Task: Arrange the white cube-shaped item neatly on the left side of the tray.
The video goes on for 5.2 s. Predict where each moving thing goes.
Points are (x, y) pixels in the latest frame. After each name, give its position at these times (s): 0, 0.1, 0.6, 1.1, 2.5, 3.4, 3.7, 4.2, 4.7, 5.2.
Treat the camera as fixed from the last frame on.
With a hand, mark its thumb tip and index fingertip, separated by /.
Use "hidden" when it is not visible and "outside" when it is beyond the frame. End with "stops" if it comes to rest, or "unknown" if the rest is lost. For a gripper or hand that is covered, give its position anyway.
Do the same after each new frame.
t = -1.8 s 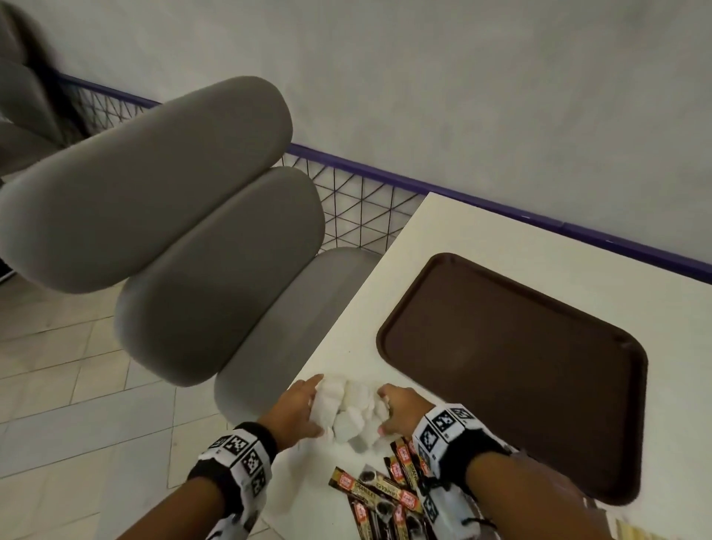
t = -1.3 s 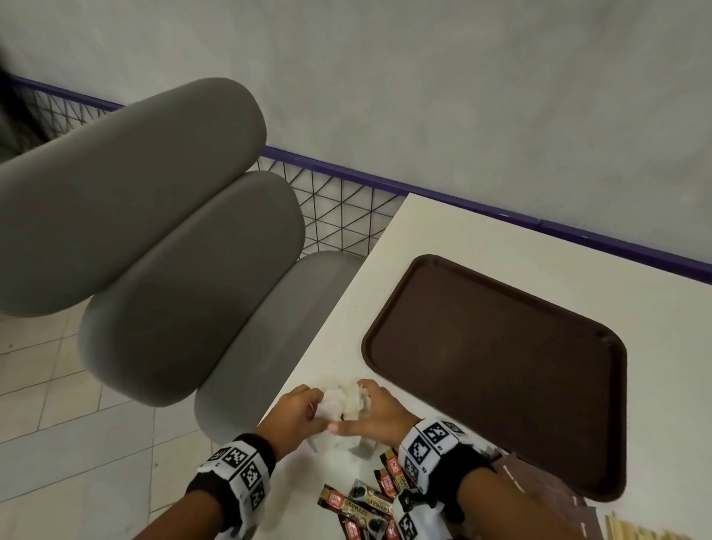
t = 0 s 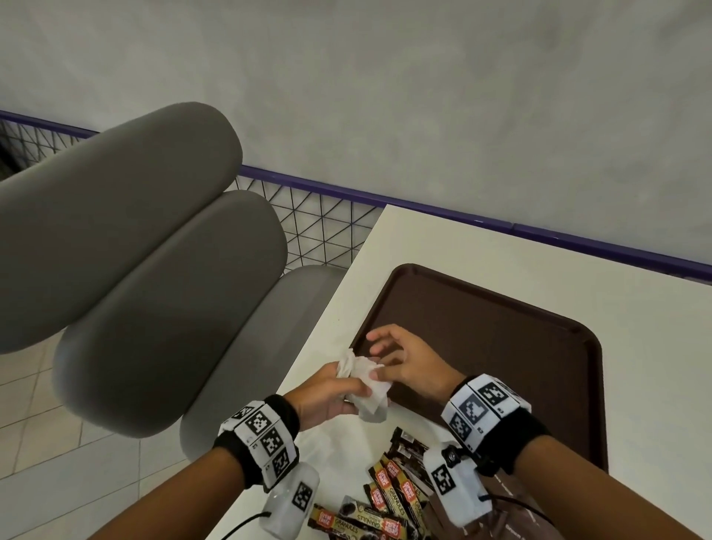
bunch of white packets: (364, 384) (360, 379) (352, 340) (347, 315) (347, 296) (340, 302) (330, 300) (330, 295) (340, 292) (344, 294)
white square packet: hidden hidden hidden (417, 281) (408, 270) stops
left hand: (373, 393)/(382, 369) (368, 386)/(377, 362) (365, 329)/(370, 326) (355, 320)/(361, 303) (360, 294)/(355, 292) (350, 307)/(353, 298) (342, 303)/(344, 299) (339, 296)/(340, 295) (355, 293)/(353, 292) (356, 299)/(355, 298)
right hand: (367, 373)/(365, 339) (371, 361)/(372, 331) (371, 329)/(375, 328) (429, 284)/(431, 280) (386, 287)/(384, 286) (420, 286)/(422, 283) (404, 289)/(405, 282) (404, 290)/(404, 280) (354, 291)/(353, 286) (365, 295)/(372, 286)

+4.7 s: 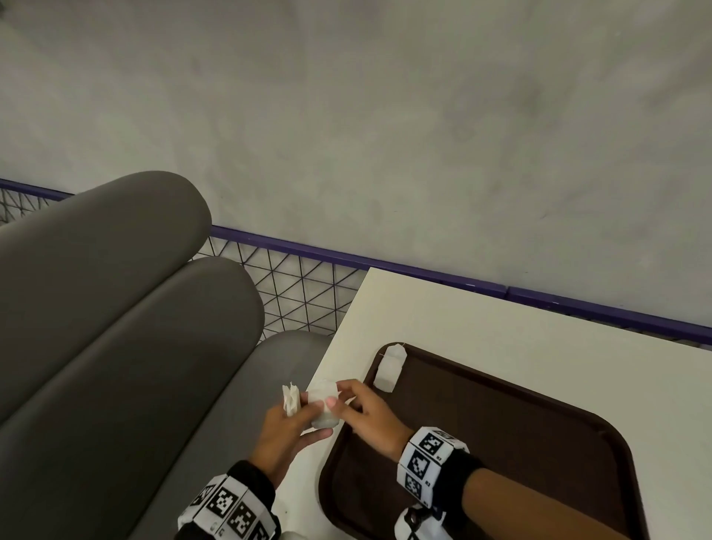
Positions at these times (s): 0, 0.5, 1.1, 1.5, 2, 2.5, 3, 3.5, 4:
bunch of white packets: (309, 403) (314, 404) (289, 404) (317, 397) (285, 407) (286, 406) (301, 405) (304, 414) (299, 427)
white square packet: hidden (336, 406) (381, 383) (349, 397) (381, 385) (383, 386) hidden hidden hidden
white square packet: hidden hidden hidden hidden hidden hidden (336, 400) (377, 402) (374, 402)
left hand: (327, 403)/(327, 398) (329, 408)/(329, 406) (322, 411)/(323, 402) (339, 402)/(340, 397) (309, 409)/(308, 405) (312, 409)/(309, 407) (326, 407)/(324, 406) (332, 422)/(333, 410) (313, 417)/(328, 409)
right hand: (326, 399)/(326, 389) (340, 401)/(349, 392) (388, 387)/(388, 376) (356, 401)/(354, 385) (384, 388)/(383, 375) (387, 392)/(388, 379) (358, 393)/(358, 386) (380, 409)/(381, 413) (378, 405)/(383, 408)

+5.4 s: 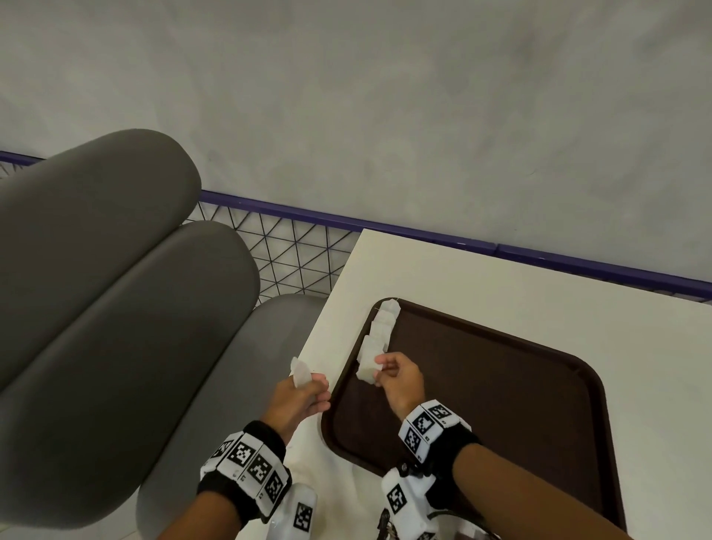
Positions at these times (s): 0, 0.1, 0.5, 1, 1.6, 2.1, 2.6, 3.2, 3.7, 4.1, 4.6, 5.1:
bunch of white packets: (300, 372) (298, 374) (305, 382) (308, 388) (303, 394) (304, 383) (335, 370) (353, 380) (348, 384) (347, 391) stops
small stack of white packets: (298, 492) (298, 492) (298, 492) (298, 492) (298, 492) (298, 492) (298, 492) (298, 492) (298, 492) (298, 492) (299, 490) (306, 453)
white square packet: (370, 367) (370, 366) (365, 367) (364, 368) (354, 369) (351, 368) hidden hidden hidden hidden hidden hidden
brown plastic tray: (472, 410) (472, 410) (472, 410) (472, 409) (461, 396) stops
left hand: (328, 382)/(327, 381) (326, 384)/(322, 382) (328, 405)/(319, 398) (325, 409)/(315, 408) (323, 413)/(311, 410) (315, 394)/(318, 385) (331, 374)/(338, 377) (315, 374)/(316, 366) (260, 436)/(271, 418) (259, 536)/(263, 474) outside/(261, 493) (250, 427)/(263, 416)
right hand: (377, 375)/(374, 362) (378, 374)/(374, 361) (373, 374)/(368, 362) (371, 375)/(368, 363) (363, 375)/(360, 363) (359, 366)/(350, 350) (344, 359)/(346, 354) (364, 377)/(359, 369) (360, 392)/(353, 378) (291, 522)/(300, 439) outside/(291, 486) (286, 498)/(284, 482)

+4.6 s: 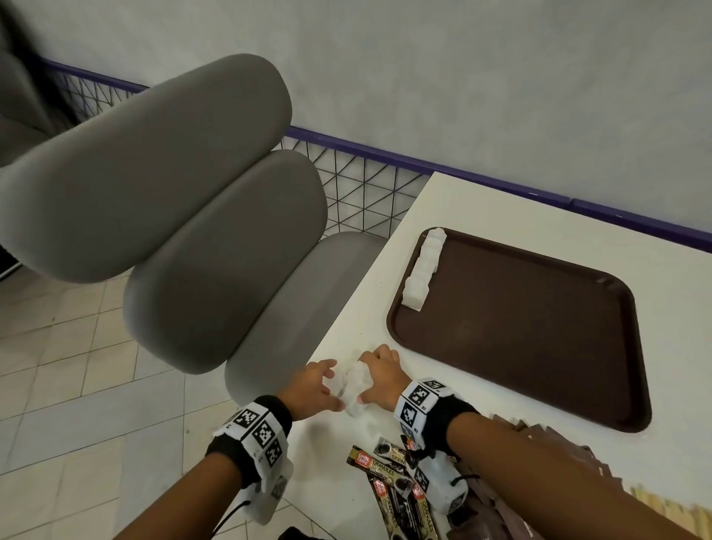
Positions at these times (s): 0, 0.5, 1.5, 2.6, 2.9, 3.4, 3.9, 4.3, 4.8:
small stack of white packets: (353, 384) (365, 352) (371, 324) (357, 312) (364, 305) (375, 313) (358, 304) (358, 309) (368, 304)
white square packet: hidden hidden hidden hidden hidden (397, 309) (415, 312) (408, 315) hidden
left hand: (346, 405)/(336, 359) (343, 296)/(347, 298) (384, 311)/(387, 304) (369, 309)/(370, 296) (378, 304)/(374, 292) (390, 308)/(388, 300) (369, 302)/(373, 293) (366, 303)/(373, 298) (385, 296)/(387, 294)
right hand: (357, 397)/(360, 360) (364, 355)/(366, 339) (427, 300)/(431, 298) (426, 301)/(424, 290) (397, 302)/(399, 295) (406, 317)/(402, 303) (430, 317)/(422, 305) (420, 320)/(415, 308) (389, 294)/(392, 295)

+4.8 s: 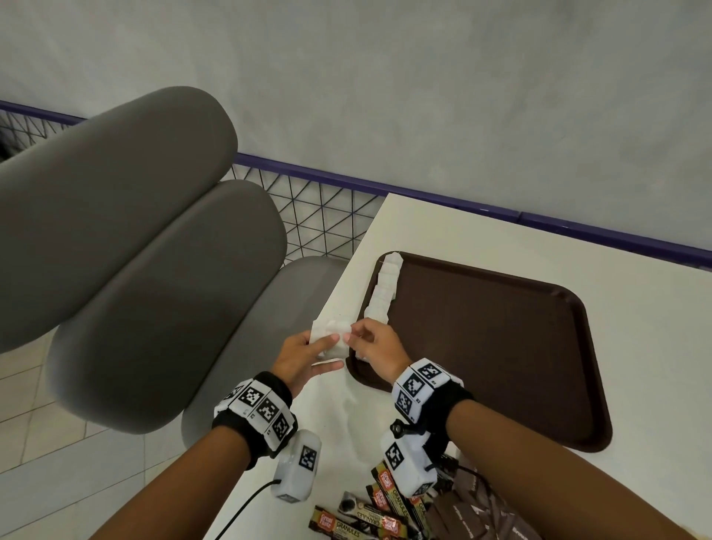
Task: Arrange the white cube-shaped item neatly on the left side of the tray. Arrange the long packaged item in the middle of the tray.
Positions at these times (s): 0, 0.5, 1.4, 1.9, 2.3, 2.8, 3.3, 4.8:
small stack of white packets: (329, 337) (338, 339) (322, 343) (344, 334) (368, 346) (366, 360) (366, 358) (367, 365)
white square packet: hidden (354, 337) (368, 359) (368, 361) hidden hidden hidden hidden
bunch of coffee stick packets: (373, 510) (373, 510) (373, 510) (373, 510) (373, 510) (373, 510) (373, 510) (382, 528)
left hand: (339, 336)/(342, 332) (343, 336)/(350, 338) (323, 335)/(324, 338) (342, 327)/(344, 330) (352, 333)/(353, 329) (336, 338)/(341, 334) (334, 350)/(338, 344) outside/(369, 492)
right hand: (343, 333)/(346, 334) (362, 345)/(359, 333) (379, 365)/(372, 355) (370, 342)/(371, 337) (369, 358)/(372, 348) (373, 369)/(368, 361) (372, 363)/(370, 350) (409, 480)/(414, 436)

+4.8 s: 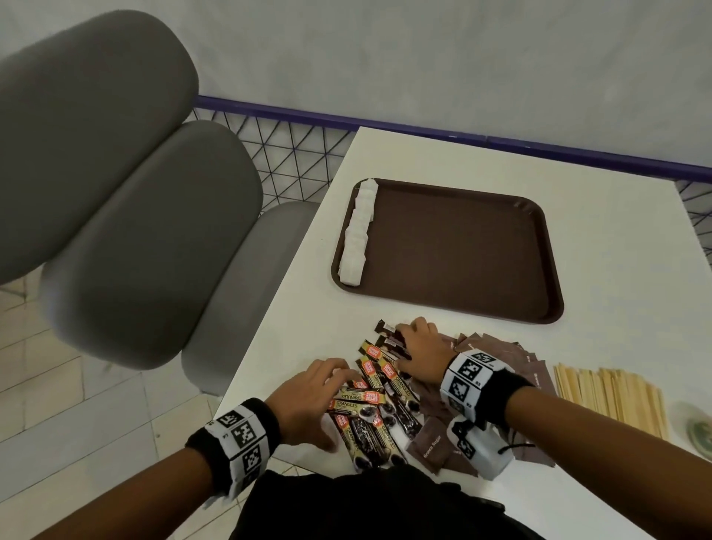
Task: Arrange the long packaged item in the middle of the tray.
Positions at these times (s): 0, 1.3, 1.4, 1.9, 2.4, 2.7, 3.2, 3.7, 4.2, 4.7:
bunch of coffee stick packets: (375, 399) (363, 350) (359, 342) (383, 304) (379, 287) (374, 292) (364, 291) (363, 287) (357, 287) (322, 250)
gold and red coffee stick: hidden hidden hidden hidden hidden hidden hidden (368, 274) (401, 246) (415, 204)
dark coffee stick: hidden hidden hidden (406, 390) (394, 360) (394, 361) stops
left hand: (344, 443)/(362, 371) (331, 364)/(330, 353) (328, 358)/(323, 353) (340, 319)/(335, 326) (367, 275)/(384, 287) (371, 270)/(402, 287) (379, 291)/(391, 295) (379, 282)/(397, 288) (372, 279)/(379, 286) (337, 241)/(341, 249)
right hand: (395, 359)/(397, 328) (364, 384)/(375, 339) (365, 372)/(375, 336) (374, 314)/(383, 304) (371, 282)/(378, 273) (369, 284)/(377, 283) (357, 317)/(359, 274) (378, 292)/(375, 277) (405, 265)/(410, 259) (430, 207)/(436, 199)

